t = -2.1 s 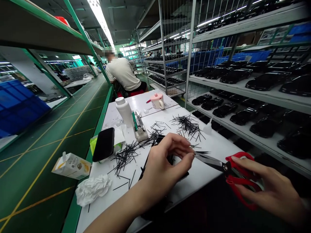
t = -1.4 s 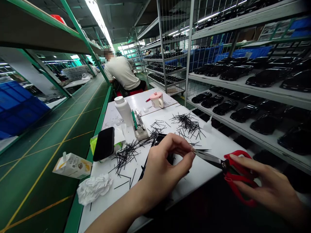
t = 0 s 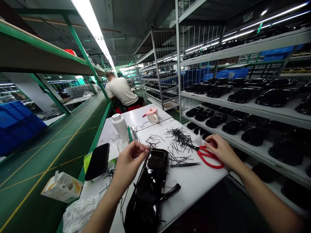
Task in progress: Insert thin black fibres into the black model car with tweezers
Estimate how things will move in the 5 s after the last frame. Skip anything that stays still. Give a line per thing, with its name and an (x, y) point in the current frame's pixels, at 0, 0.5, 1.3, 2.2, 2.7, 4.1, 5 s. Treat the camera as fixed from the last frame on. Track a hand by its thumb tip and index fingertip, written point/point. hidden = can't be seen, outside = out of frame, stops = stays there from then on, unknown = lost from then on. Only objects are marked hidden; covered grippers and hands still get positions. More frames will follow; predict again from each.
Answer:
small white glue bottle: (198, 139) (192, 144) (187, 142) stops
thin applicator stick: hidden hidden hidden (137, 134) (184, 154) (164, 183) (162, 187)
small thin black fibre piece: (149, 149) (140, 165) hidden hidden hidden hidden hidden
left hand: (149, 151)/(142, 153) (142, 166)/(136, 167) (117, 161)/(115, 159) (121, 165)/(126, 165) (125, 164)/(129, 164) stops
right hand: (203, 144)/(202, 142) (191, 145)/(190, 142) (181, 132)/(185, 125) (137, 123)/(145, 125) (186, 144)/(191, 151) (171, 188)/(171, 194) (162, 202)/(171, 208)

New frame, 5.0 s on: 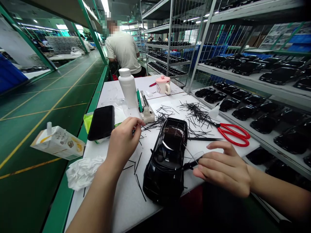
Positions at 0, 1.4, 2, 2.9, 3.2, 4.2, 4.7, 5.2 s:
small white glue bottle: (214, 113) (214, 113) (214, 113) (219, 105) (233, 101) (232, 121) (302, 107) hidden
thin applicator stick: (190, 154) (142, 108) hidden hidden hidden hidden hidden hidden
small thin black fibre piece: hidden hidden hidden (208, 110) (204, 120) (215, 127) (225, 124) (227, 128)
left hand: (139, 126)/(144, 128) (136, 126)/(140, 126) (142, 123)/(134, 124) (213, 110)/(200, 109) (209, 118)/(195, 113) (216, 129)/(210, 124) (225, 124)/(215, 121) (227, 129)/(217, 128)
right hand: (194, 169)/(204, 175) (144, 99)/(152, 102) (189, 124)/(186, 124) (213, 108)/(211, 109) (215, 112)/(209, 110) (210, 126)/(210, 129) (255, 117)/(269, 106) unknown

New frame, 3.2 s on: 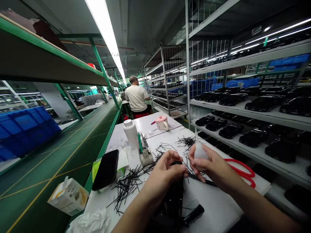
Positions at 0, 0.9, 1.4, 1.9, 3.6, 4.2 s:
small white glue bottle: (200, 153) (207, 169) (230, 164) hidden (248, 185) (249, 185)
small thin black fibre piece: (186, 168) (195, 175) (198, 174) (201, 178) (203, 179) (203, 180)
left hand: (188, 167)/(180, 160) (197, 177)/(191, 172) (199, 174)/(190, 171) (202, 178)/(193, 178) (203, 181)/(194, 183) (202, 181)/(194, 183)
right hand: (193, 160)/(192, 156) (194, 173)/(199, 174) (218, 168)/(224, 158) unknown

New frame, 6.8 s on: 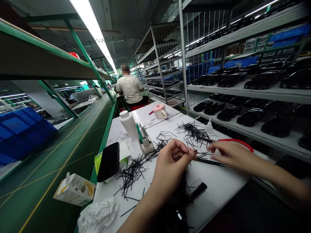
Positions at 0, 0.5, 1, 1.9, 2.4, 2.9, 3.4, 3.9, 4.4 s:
black tweezers: (210, 162) (256, 133) (224, 146) (229, 173) (226, 176) (226, 175) (227, 174) (228, 169) (239, 149)
small thin black fibre piece: (195, 153) (198, 153) (187, 173) (197, 206) (198, 208) (198, 207) (198, 205) (197, 194) (214, 148)
left hand: (196, 152)/(186, 153) (201, 154)/(187, 154) (192, 172)/(176, 164) (197, 209)/(180, 185) (199, 212)/(183, 185) (198, 209)/(183, 184) (199, 208)/(183, 184) (189, 193)/(178, 176) (156, 171)/(149, 168)
right hand: (210, 154)/(207, 151) (227, 141)/(228, 134) (217, 152)/(218, 150) (226, 195)/(225, 182) (227, 196)/(224, 185) (226, 194)/(225, 184) (222, 193)/(222, 183) (223, 179)/(224, 173) (230, 142)/(237, 144)

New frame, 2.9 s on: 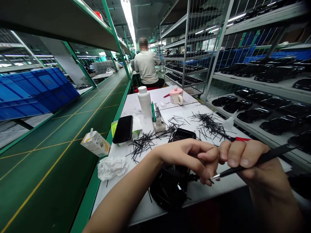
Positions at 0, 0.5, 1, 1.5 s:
black tweezers: (254, 162) (255, 161) (260, 156) (283, 140)
small thin black fibre piece: (211, 181) (211, 179) (212, 170) (240, 137)
left hand: (212, 182)/(198, 159) (214, 181)/(198, 159) (206, 167)/(194, 152) (170, 143)/(163, 140)
right hand: (246, 178)/(249, 170) (242, 176)/(245, 168) (247, 165)/(251, 160) (266, 134)/(276, 137)

